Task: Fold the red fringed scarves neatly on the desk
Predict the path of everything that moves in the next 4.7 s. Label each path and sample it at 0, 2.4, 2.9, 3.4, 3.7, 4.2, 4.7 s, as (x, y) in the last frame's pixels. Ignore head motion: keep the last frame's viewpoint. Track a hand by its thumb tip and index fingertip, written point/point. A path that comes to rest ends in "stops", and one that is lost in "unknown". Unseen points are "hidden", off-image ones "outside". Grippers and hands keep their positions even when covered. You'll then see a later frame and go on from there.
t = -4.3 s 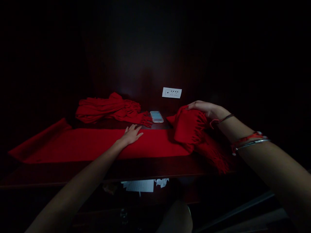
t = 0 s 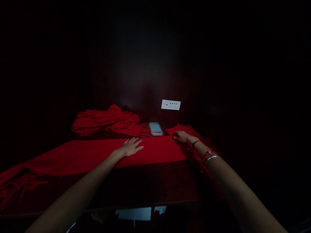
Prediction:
long red fringed scarf: (124, 152) (134, 155) (133, 148) (135, 149) (132, 151) stops
right hand: (174, 137)/(173, 136) (201, 133)/(204, 134) (200, 129)/(205, 131) (179, 138)/(178, 133) (162, 157)/(158, 149) (154, 157)/(153, 148) (202, 142)/(203, 142)

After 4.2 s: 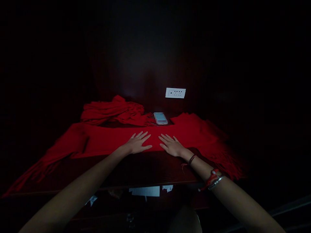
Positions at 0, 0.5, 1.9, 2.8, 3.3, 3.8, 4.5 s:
long red fringed scarf: (138, 140) (138, 140) (137, 139) (143, 139) (144, 137) (144, 137) (129, 143)
right hand: (160, 144)/(159, 137) (207, 129)/(208, 129) (201, 128)/(201, 127) (210, 137)/(211, 136) (216, 129)/(214, 129) (216, 107)/(217, 108) (173, 135)/(171, 137)

